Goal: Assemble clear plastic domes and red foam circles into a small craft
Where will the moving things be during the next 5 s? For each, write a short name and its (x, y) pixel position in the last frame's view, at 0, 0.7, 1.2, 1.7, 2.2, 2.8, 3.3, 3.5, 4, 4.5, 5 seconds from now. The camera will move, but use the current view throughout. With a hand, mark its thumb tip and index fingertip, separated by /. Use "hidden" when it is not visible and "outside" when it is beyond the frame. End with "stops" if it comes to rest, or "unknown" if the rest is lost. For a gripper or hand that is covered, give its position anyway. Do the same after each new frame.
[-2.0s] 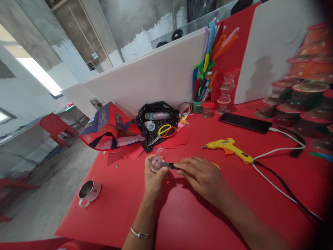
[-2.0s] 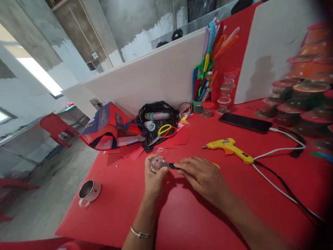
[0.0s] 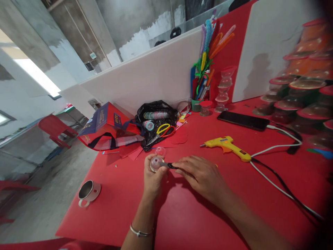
yellow and black utility knife: (176, 167) (174, 166) (174, 166) (180, 168) (181, 169) (181, 170) stops
left hand: (165, 166)/(156, 158) (166, 165)/(158, 161) (165, 166)/(158, 161) (170, 169)/(161, 161) (172, 171)/(162, 161) (172, 171)/(162, 162) (172, 172)/(163, 162) (173, 172)/(164, 165) stops
right hand: (179, 169)/(173, 166) (179, 169)/(174, 166) (178, 170)/(173, 166) (184, 174)/(179, 169) (186, 174)/(181, 170) stops

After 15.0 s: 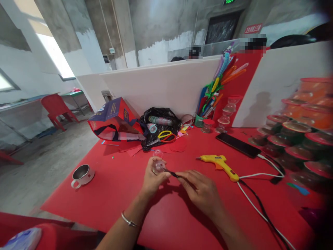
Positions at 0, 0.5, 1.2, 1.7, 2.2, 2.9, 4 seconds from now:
yellow and black utility knife: (177, 176) (181, 175) (185, 175) (182, 176) (182, 176) (184, 173) (183, 176)
left hand: (171, 173)/(161, 162) (169, 171)/(159, 160) (166, 168)/(157, 160) (171, 175)/(161, 162) (171, 175)/(162, 166) (170, 171)/(161, 162) (171, 175)/(164, 165)

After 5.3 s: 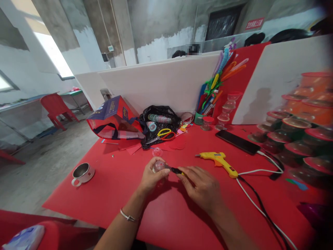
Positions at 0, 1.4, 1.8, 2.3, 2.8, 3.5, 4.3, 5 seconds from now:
clear plastic dome: (159, 166) (160, 166) (160, 167) (173, 179) (178, 188) stops
yellow and black utility knife: (182, 173) (182, 173) (183, 168) (185, 169) (181, 173) (185, 182) (209, 185) (210, 185)
left hand: (170, 170)/(164, 165) (170, 170)/(164, 165) (169, 168)/(164, 163) (185, 183)/(180, 173) (172, 168)/(171, 166) (176, 175)/(174, 173) (166, 162)/(167, 164) (175, 174)/(173, 179)
right hand: (181, 174)/(179, 170) (181, 174)/(179, 170) (185, 170)/(182, 166) (188, 167)/(184, 172) (181, 171)/(181, 177) (183, 179)/(186, 187) (199, 166)/(197, 168) (202, 165)/(198, 167)

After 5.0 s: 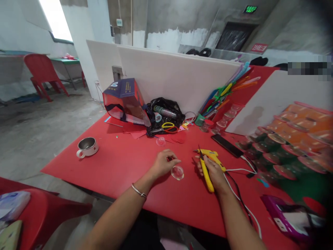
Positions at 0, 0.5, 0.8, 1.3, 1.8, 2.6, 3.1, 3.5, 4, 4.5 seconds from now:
clear plastic dome: (177, 172) (177, 172) (178, 171) (176, 160) (178, 160) (176, 155) stops
yellow and black utility knife: (206, 173) (209, 173) (209, 172) (201, 172) (197, 176) (194, 173) stops
left hand: (180, 160)/(177, 164) (188, 177)/(182, 162) (181, 179)/(180, 168) (187, 163)/(176, 156) (189, 165)/(183, 157) (191, 163)/(179, 151) stops
right hand: (204, 156)/(196, 158) (208, 157)/(199, 158) (208, 156)/(199, 158) (201, 158)/(196, 161) (200, 177)/(197, 165) (198, 182)/(197, 169) (205, 181)/(200, 168) (204, 182)/(200, 169) (202, 181)/(198, 169) (201, 182)/(199, 170)

